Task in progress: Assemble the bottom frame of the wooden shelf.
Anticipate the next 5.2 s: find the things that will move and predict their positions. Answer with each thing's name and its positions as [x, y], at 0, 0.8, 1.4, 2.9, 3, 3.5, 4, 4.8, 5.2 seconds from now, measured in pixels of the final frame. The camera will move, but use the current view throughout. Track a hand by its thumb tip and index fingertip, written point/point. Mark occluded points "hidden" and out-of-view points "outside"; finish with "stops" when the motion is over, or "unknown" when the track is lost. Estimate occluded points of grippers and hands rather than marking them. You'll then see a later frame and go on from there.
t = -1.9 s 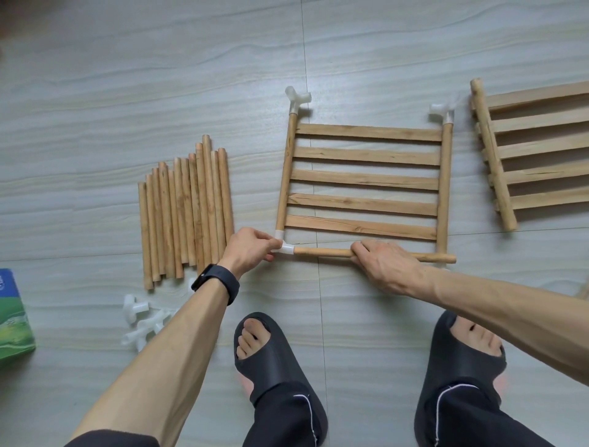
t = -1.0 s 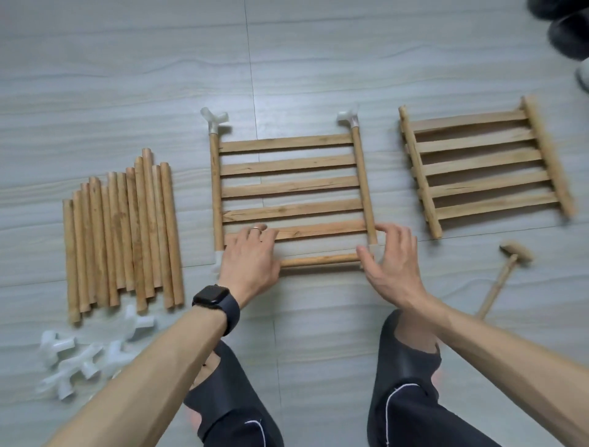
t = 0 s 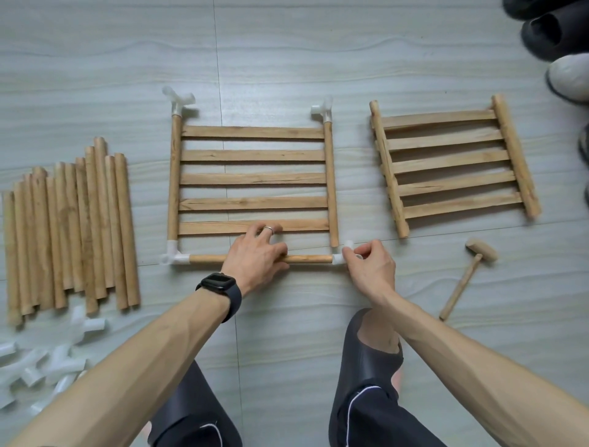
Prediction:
slatted wooden shelf panel with white corners: [253, 180] [250, 179] [250, 174] [275, 140] [277, 135] [280, 140] [277, 144] [249, 58] [216, 55]
round wooden dowel: [260, 259] [253, 260] [241, 258] [276, 231] [274, 226] [272, 230] [291, 236] [311, 200] [293, 196]
white plastic corner connector: [344, 255] [337, 261] [325, 266] [358, 224] [358, 221] [356, 230] [372, 219] [372, 147] [348, 145]
white plastic corner connector: [179, 100] [177, 100] [187, 93] [197, 84] [203, 78] [210, 77] [192, 98] [171, 96] [148, 103]
left hand: [290, 263]/[283, 253] [284, 235]/[286, 218] [278, 222]/[293, 212] [306, 189]/[317, 172] [307, 185]/[319, 170] [306, 190]/[320, 176] [314, 190]/[325, 173] [366, 40]/[352, 101] [321, 23]/[319, 84]
right hand: [348, 247]/[356, 254] [343, 249]/[338, 254] [330, 259]/[320, 269] [361, 203]/[343, 203] [363, 199]/[344, 200] [359, 207]/[345, 206] [371, 193]/[363, 199] [378, 79]/[329, 127] [345, 70]/[298, 108]

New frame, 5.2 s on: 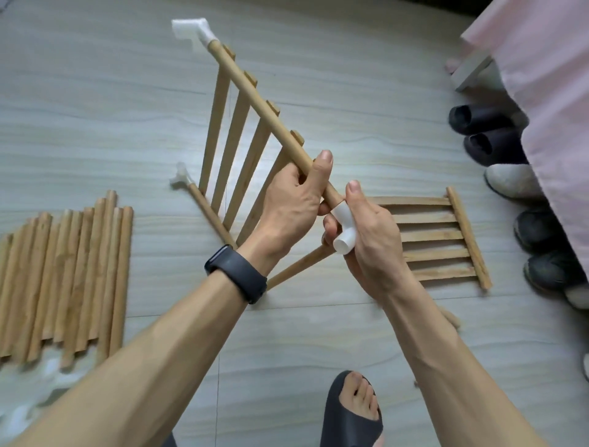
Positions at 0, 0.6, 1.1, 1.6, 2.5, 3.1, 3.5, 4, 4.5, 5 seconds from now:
slatted wooden shelf panel with white corners: [252, 159] [243, 165] [240, 176] [247, 169] [264, 239] [265, 249] [268, 256] [259, 261] [258, 231] [258, 242]
round wooden dowel: [299, 265] [307, 267] [309, 266] [304, 259] [257, 313] [265, 326] [275, 336] [277, 336] [323, 237] [323, 233]
white plastic corner connector: [345, 230] [350, 231] [342, 243] [331, 222] [342, 284] [348, 319] [355, 319] [344, 307] [322, 182] [307, 179]
white plastic corner connector: [181, 177] [165, 186] [168, 190] [177, 182] [210, 172] [210, 185] [200, 195] [178, 210] [165, 280] [214, 318]
left hand: [330, 149]/[324, 182] [327, 148]/[321, 186] [315, 163]/[320, 199] [311, 161]/[321, 190] [268, 317]/[272, 282] [263, 326]/[258, 300] [282, 334]/[273, 291] [195, 288]/[192, 270] [221, 272]/[224, 261] [224, 297]/[208, 313]
right hand: [345, 179]/[310, 201] [337, 171]/[319, 207] [319, 196]/[311, 220] [313, 176]/[303, 202] [299, 320]/[310, 280] [301, 325]/[299, 300] [310, 337]/[302, 296] [281, 336]/[292, 329] [272, 301]/[282, 268] [267, 314]/[281, 307]

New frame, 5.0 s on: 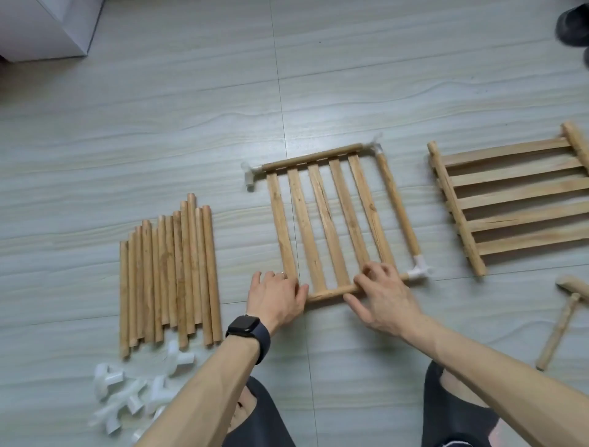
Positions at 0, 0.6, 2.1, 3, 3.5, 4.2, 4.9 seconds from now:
slatted wooden shelf panel with white corners: [328, 224] [339, 240] [328, 224] [331, 223] [331, 223] [331, 224] [329, 217]
round wooden dowel: [399, 205] [368, 178] [319, 154] stops
round wooden dowel: [212, 274] [212, 274] [252, 261] [372, 310] [357, 301] [349, 299] [348, 287]
white plastic corner connector: [374, 147] [309, 152] [256, 163] stops
white plastic corner connector: [296, 303] [362, 347] [418, 283] [418, 283] [418, 283] [427, 290] [429, 301]
left hand: [303, 281]/[289, 298] [257, 253]/[254, 238] [256, 267]/[255, 276] [267, 309]/[265, 321] [270, 307]/[264, 319] [351, 305]/[337, 301] [352, 293]/[339, 288]
right hand: [348, 296]/[360, 287] [337, 305]/[349, 283] [315, 265]/[325, 253] [320, 307]/[326, 305] [306, 306]/[316, 298] [419, 291]/[420, 294] [424, 294]/[425, 300]

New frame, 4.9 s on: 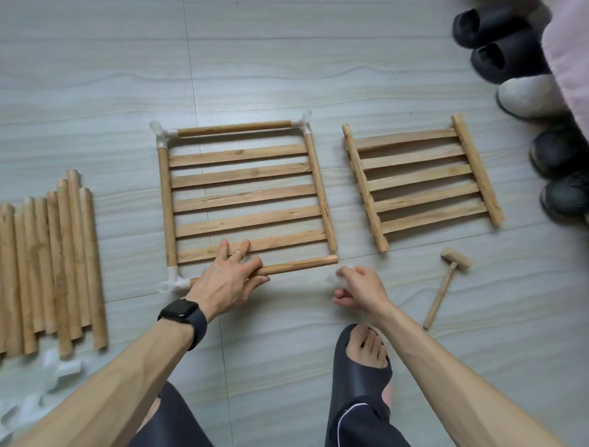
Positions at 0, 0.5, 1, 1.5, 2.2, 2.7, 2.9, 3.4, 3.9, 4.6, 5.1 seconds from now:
slatted wooden shelf panel with white corners: [245, 198] [245, 198] [244, 198] [244, 197] [242, 196] [241, 196] [234, 201] [222, 208] [227, 215] [235, 216] [230, 214]
round wooden dowel: [236, 128] [236, 128] [236, 128] [236, 128] [236, 128] [226, 131] [217, 130] [204, 143] [201, 146] [229, 148] [225, 146]
round wooden dowel: [263, 271] [264, 272] [259, 275] [255, 275] [251, 274] [255, 276] [252, 281] [246, 289] [254, 297] [241, 301] [238, 296]
white plastic corner connector: [163, 135] [163, 135] [163, 135] [163, 135] [163, 135] [153, 141] [143, 149] [129, 159] [128, 175] [154, 151] [150, 148]
white plastic corner connector: [339, 278] [347, 258] [341, 265] [338, 270] [330, 264] [338, 258] [333, 258] [326, 267] [334, 264] hidden hidden
left hand: [266, 276]/[254, 272] [266, 278]/[253, 277] [264, 279]/[252, 275] [266, 281]/[253, 276] [268, 279]/[256, 252] [290, 266]/[267, 232] [289, 235]/[286, 232] [274, 238]/[275, 238] [283, 246]/[282, 246] [278, 300]/[278, 252] [251, 294]/[248, 270]
right hand: [336, 272]/[337, 277] [343, 240]/[342, 256] [329, 251]/[330, 256] [327, 251]/[316, 257] [337, 240]/[311, 251] [349, 224]/[329, 247] [348, 217]/[316, 243] [321, 260]/[313, 261] [350, 230]/[313, 255] [291, 300]/[288, 248] [293, 279]/[290, 266]

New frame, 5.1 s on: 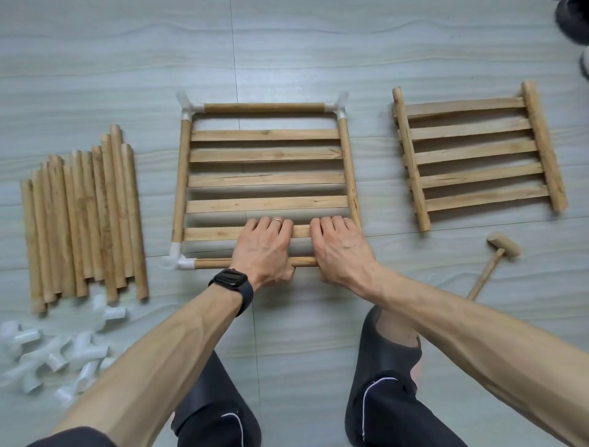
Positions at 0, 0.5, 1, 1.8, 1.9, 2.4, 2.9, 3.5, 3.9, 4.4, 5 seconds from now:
slatted wooden shelf panel with white corners: [266, 180] [279, 172] [282, 160] [284, 162] [284, 161] [283, 157] [276, 156] [277, 155] [277, 155] [279, 153] [279, 149]
round wooden dowel: [264, 108] [277, 101] [272, 88] [277, 85] [276, 83] [270, 79] [269, 78] [269, 77] [271, 76] [276, 74] [278, 69]
round wooden dowel: [271, 263] [276, 253] [286, 239] [289, 239] [289, 237] [291, 234] [284, 232] [282, 232] [283, 231] [283, 229] [284, 224]
white plastic corner connector: [188, 107] [200, 98] [194, 93] [201, 88] [200, 87] [194, 88] [192, 82] [192, 80] [194, 78] [198, 73] [201, 68]
white plastic corner connector: hidden hidden [382, 219] [374, 222] [375, 217] hidden hidden hidden hidden [360, 219] [361, 217]
left hand: [284, 262]/[282, 238] [251, 255]/[248, 227] [259, 243]/[255, 229] [271, 219]/[259, 213] [271, 217]/[259, 212] [274, 209]/[264, 205] [263, 205]/[257, 200] [251, 209]/[261, 191] [255, 207]/[261, 193] [271, 239]/[271, 210] [268, 245]/[271, 214]
right hand: [328, 250]/[325, 238] [339, 237]/[332, 222] [328, 242]/[327, 227] [305, 237]/[316, 222] [313, 224]/[317, 212] [308, 210]/[321, 200] [313, 199]/[316, 193] [307, 223]/[312, 199] [307, 231]/[309, 198] [301, 240]/[309, 197] [297, 240]/[310, 197]

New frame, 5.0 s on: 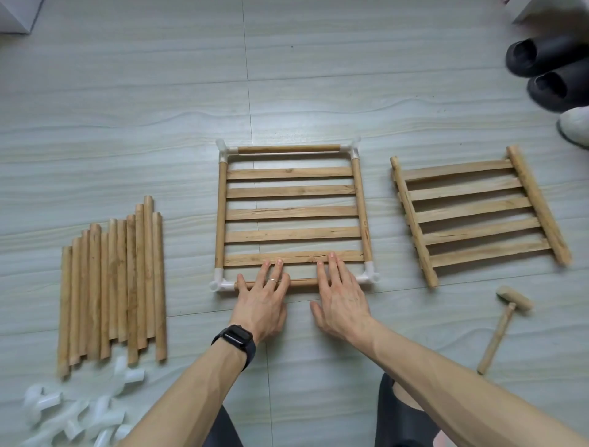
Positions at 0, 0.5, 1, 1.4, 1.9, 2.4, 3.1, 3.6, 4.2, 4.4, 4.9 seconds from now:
round wooden dowel: [296, 282] [297, 282] [297, 286] [297, 286] [304, 288] stops
round wooden dowel: [159, 287] [159, 287] [159, 287] [159, 287] [159, 287] [159, 287] [159, 287] [158, 278] [183, 260] [206, 251] [284, 269]
white plastic corner connector: [369, 276] [371, 273] hidden hidden hidden [384, 278] [375, 278] stops
left hand: [282, 303]/[284, 272] [291, 292]/[288, 271] [324, 252]/[318, 252] [325, 252]/[316, 252] [296, 286]/[285, 253] [301, 287]/[287, 256] [169, 280]/[151, 274] [153, 313]/[148, 309] [188, 292]/[180, 297] [211, 287]/[205, 287] [253, 316]/[247, 301]
right hand: [310, 297]/[320, 256] [311, 300]/[324, 253] [336, 254]/[338, 252] [335, 255]/[341, 257] [348, 281]/[355, 248] [324, 305]/[331, 257] [275, 306]/[274, 262] [272, 328]/[264, 279] [282, 310]/[310, 259] [284, 314]/[311, 259] [260, 266]/[270, 279]

